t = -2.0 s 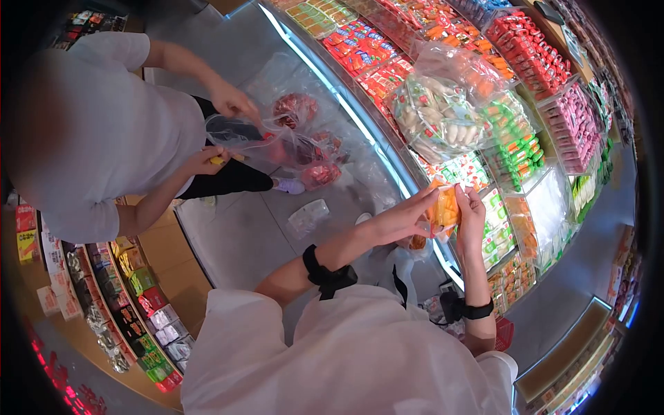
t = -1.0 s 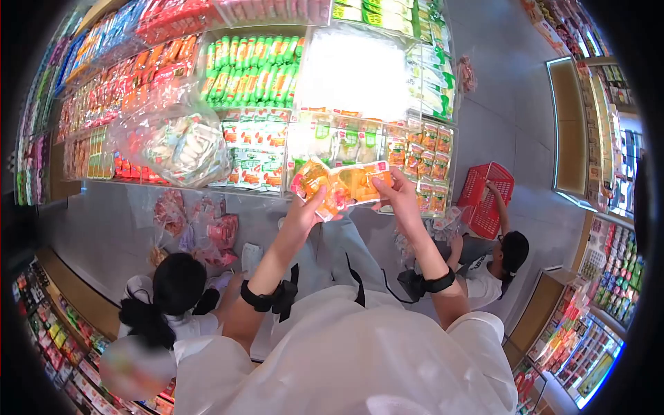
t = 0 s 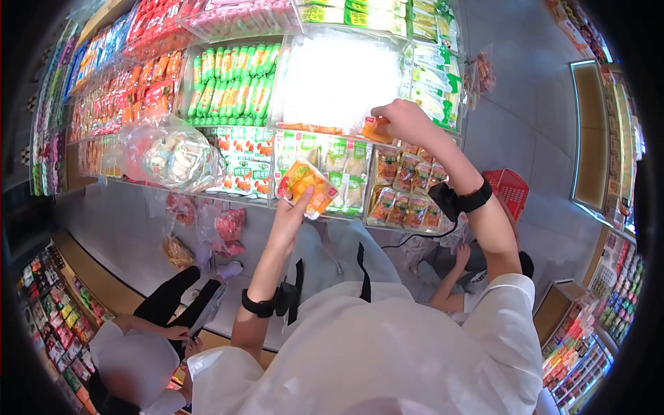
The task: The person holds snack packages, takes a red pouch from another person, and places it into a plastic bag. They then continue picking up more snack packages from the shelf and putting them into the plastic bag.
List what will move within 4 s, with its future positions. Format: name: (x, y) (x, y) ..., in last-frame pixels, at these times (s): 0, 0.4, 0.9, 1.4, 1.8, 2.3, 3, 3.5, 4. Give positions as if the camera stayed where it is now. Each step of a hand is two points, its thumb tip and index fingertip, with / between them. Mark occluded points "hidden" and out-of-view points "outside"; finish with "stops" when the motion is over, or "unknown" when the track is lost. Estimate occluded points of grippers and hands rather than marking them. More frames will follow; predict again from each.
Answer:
orange snack packet: (377, 129) (374, 131) (367, 134) (359, 129) (364, 139) (365, 137) (359, 132) stops
orange snack packet: (308, 188) (304, 174) (351, 159) (348, 163) (354, 161) (352, 158) (353, 165) hidden hidden
left hand: (312, 190)/(310, 183) (311, 176)/(311, 168) (337, 159)/(342, 153) (332, 157)/(338, 156) (340, 158)/(342, 156) (338, 156)/(339, 156) (341, 161)/(342, 159) (336, 163)/(337, 162) (341, 161)/(341, 158)
right hand: (385, 122)/(377, 119) (380, 131)/(379, 125) (385, 139)/(379, 136) (383, 138)/(376, 138) (378, 148)/(376, 143) (372, 145)/(372, 137) (373, 136)/(373, 135) (368, 136)/(368, 134) (368, 135)/(365, 130)

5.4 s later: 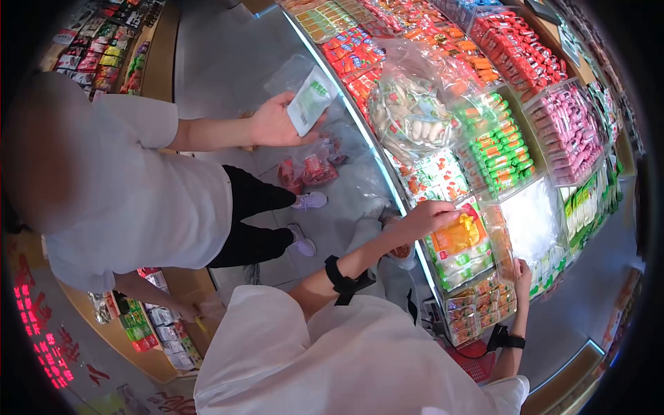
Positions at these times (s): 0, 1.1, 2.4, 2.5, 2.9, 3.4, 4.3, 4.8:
orange snack packet: (458, 231) (304, 238) (300, 215) (297, 220) (292, 229) (294, 229) (330, 248) (497, 285)
white pouch with green print: (311, 101) (354, 138) (340, 155) (338, 156) (328, 158) (324, 160) hidden hidden
left hand: (456, 214)/(449, 220) (318, 198)/(320, 194) (304, 170)/(304, 162) (297, 176)/(295, 165) (295, 188)/(297, 165) (296, 189)/(296, 164) (357, 220)/(370, 240) (494, 255)/(494, 272)
right hand: (516, 260)/(515, 261) (372, 128)/(376, 129) (339, 134)/(342, 135) (336, 134)/(339, 138) (324, 138)/(327, 141) (317, 139)/(322, 143) (392, 203)/(393, 195) (515, 289)/(506, 289)

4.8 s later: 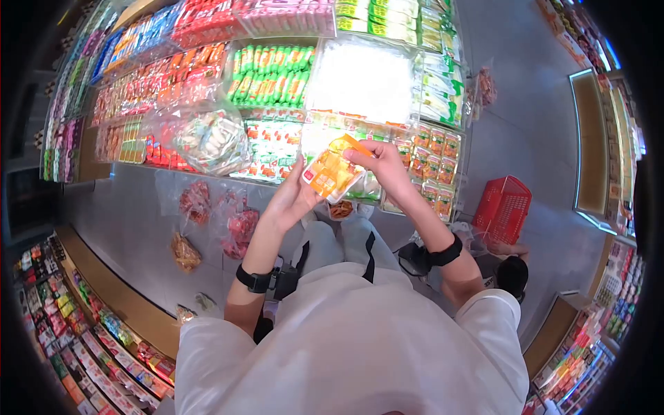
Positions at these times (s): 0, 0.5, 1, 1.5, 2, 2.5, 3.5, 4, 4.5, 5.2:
orange snack packet: (336, 168) (345, 136) (353, 121) (409, 141) (407, 143) (413, 142) (421, 258) hidden hidden hidden
left hand: (303, 157)/(329, 162) (327, 129)/(338, 127) (354, 116)/(354, 115) (400, 131)/(398, 127) (396, 128)/(393, 126) (391, 123)/(398, 133) (309, 257)/(315, 250) (332, 257)/(337, 245) (346, 246)/(346, 237) (370, 267)/(366, 258)
right hand: (348, 152)/(345, 161) (366, 131)/(358, 130) (336, 139)/(361, 109) (424, 138)/(416, 132) (438, 142)/(434, 130) (436, 142)/(435, 153) (436, 254)/(433, 254) (360, 338)/(350, 339) (365, 347)/(355, 347) (371, 350)/(361, 352)

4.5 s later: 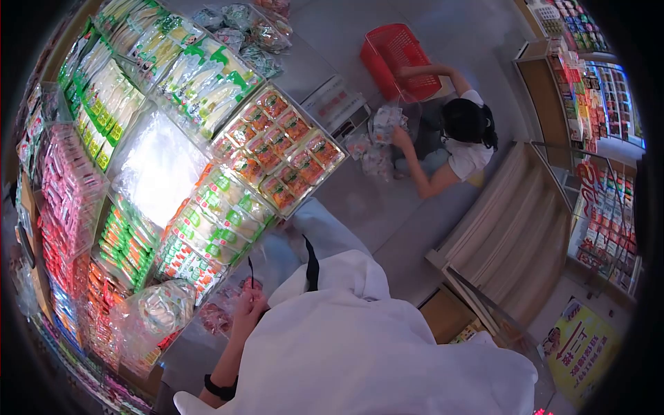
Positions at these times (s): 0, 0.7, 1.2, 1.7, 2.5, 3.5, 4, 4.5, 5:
orange snack packet: hidden hidden (411, 204) (210, 158) (185, 158) (196, 156) stops
clear plastic bag of orange snacks: hidden hidden hidden hidden hidden hidden hidden (259, 247) (271, 224)
left hand: (273, 309)/(269, 299) (312, 290)/(304, 283) (233, 247)/(232, 245) (187, 164)/(193, 154) (206, 171)/(196, 160) (206, 162)/(205, 153) (186, 296)/(182, 289) (266, 279)/(263, 276) (261, 230)/(252, 235)
right hand: (399, 304)/(393, 312) (405, 304)/(401, 310) (418, 206)/(416, 201) (206, 156)/(219, 149) (177, 154)/(176, 150) (186, 154)/(186, 150) (186, 152)/(177, 148) (291, 261)/(289, 258) (294, 225)/(292, 222)

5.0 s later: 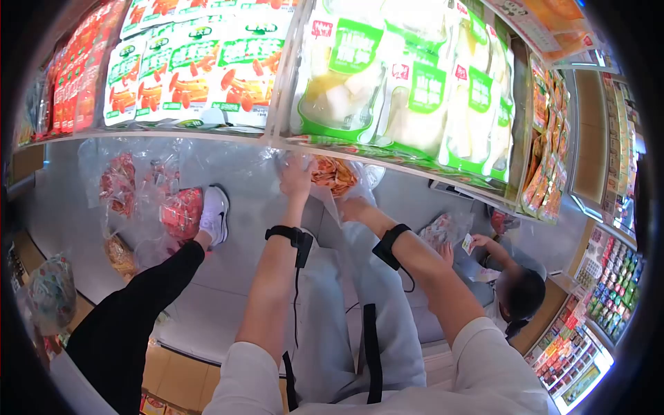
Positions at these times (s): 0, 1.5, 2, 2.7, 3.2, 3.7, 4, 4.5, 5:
clear plastic bag of orange snacks: (332, 174) (317, 170) (321, 170) (321, 174) (333, 182) stops
bunch of orange snack packets: hidden hidden hidden (331, 189) (370, 243) outside hidden hidden hidden
left hand: (315, 164)/(293, 154) (302, 184)/(298, 181) (304, 181)/(301, 180) (293, 191)/(288, 188) (357, 243)/(347, 209) outside/(500, 384) unknown
right hand: (348, 208)/(347, 202) (328, 183)/(329, 175) (332, 181)/(333, 172) (335, 188)/(336, 176) (382, 248)/(377, 234) outside/(496, 382) unknown

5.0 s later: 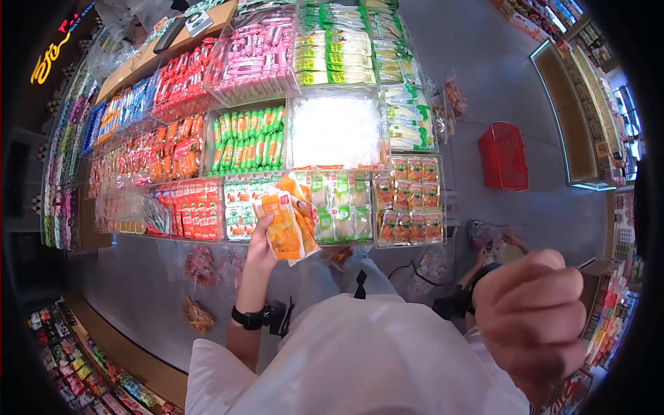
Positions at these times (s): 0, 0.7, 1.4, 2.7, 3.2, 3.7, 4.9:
bunch of orange snack packets: (287, 221) (283, 215) (300, 216) (322, 226) (324, 221) (303, 217) (317, 225)
orange snack packet with red logo: hidden hidden hidden (356, 201) (359, 191) (365, 192) (364, 200)
left hand: (271, 215)/(286, 203) (274, 210)/(286, 199) (292, 210)/(306, 197) (313, 216)/(326, 206) (319, 213)/(326, 192) (287, 205)/(307, 193) (306, 207)/(326, 187)
right hand: (499, 385)/(491, 355) (307, 205)/(311, 202) (329, 200)/(335, 201) (341, 207)/(338, 195) (370, 184)/(364, 182) (386, 181)/(377, 176) (375, 205)/(373, 187)

